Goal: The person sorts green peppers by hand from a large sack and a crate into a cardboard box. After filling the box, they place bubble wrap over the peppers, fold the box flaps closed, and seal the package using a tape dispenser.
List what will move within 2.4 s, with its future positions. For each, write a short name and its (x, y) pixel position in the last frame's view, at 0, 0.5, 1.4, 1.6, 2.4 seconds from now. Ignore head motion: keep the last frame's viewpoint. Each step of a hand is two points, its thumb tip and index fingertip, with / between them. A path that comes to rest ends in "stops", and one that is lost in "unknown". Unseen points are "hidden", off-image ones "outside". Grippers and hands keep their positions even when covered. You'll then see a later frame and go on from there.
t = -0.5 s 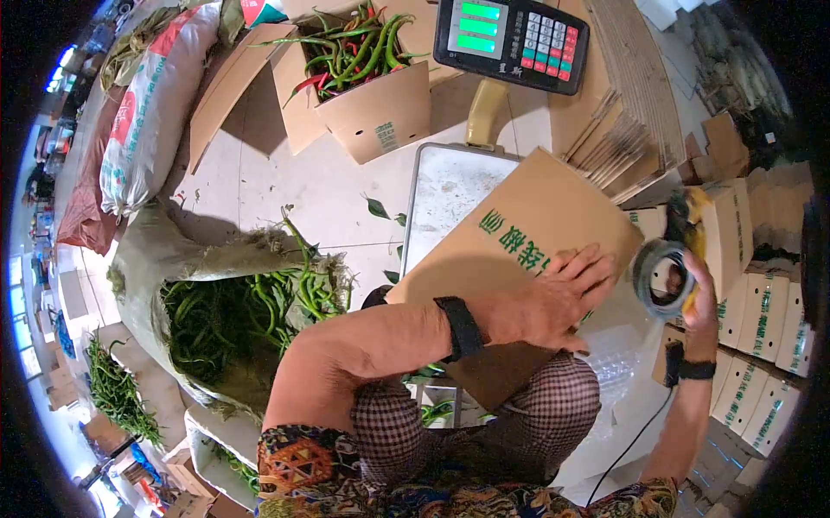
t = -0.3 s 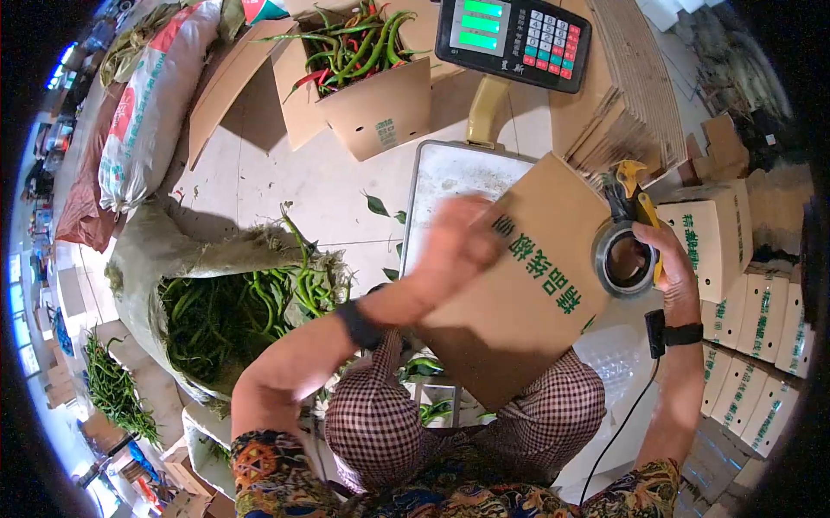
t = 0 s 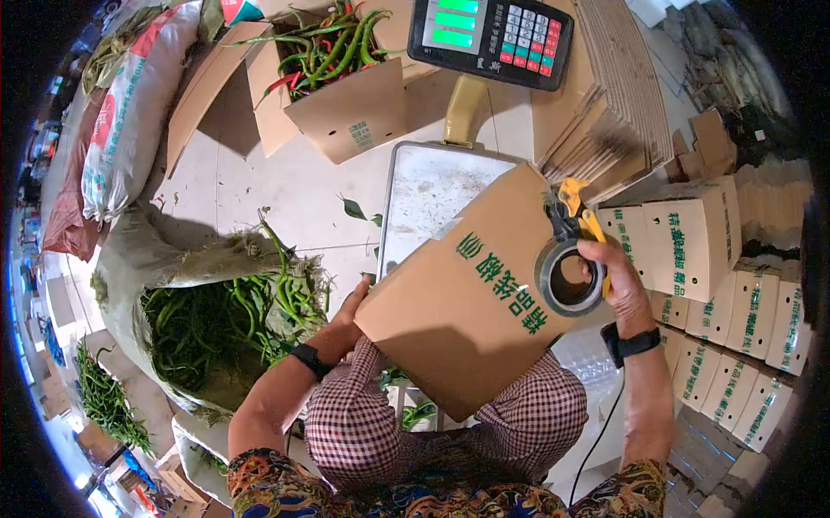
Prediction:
closed cardboard box with green lettering: (472, 287) (487, 257) (492, 307) (496, 307) (448, 284)
yellow tape dispenser with tape roll: (572, 254) (631, 306) (600, 331) (599, 334) (538, 308)
left hand: (366, 274)/(399, 284) (362, 215)/(365, 186) (456, 248)/(441, 208) (402, 242)/(380, 207) (469, 299)/(480, 302)
right hand: (587, 244)/(577, 237) (657, 323)/(635, 295) (617, 347)/(601, 312) (616, 350)/(602, 309) (531, 353)/(565, 293)

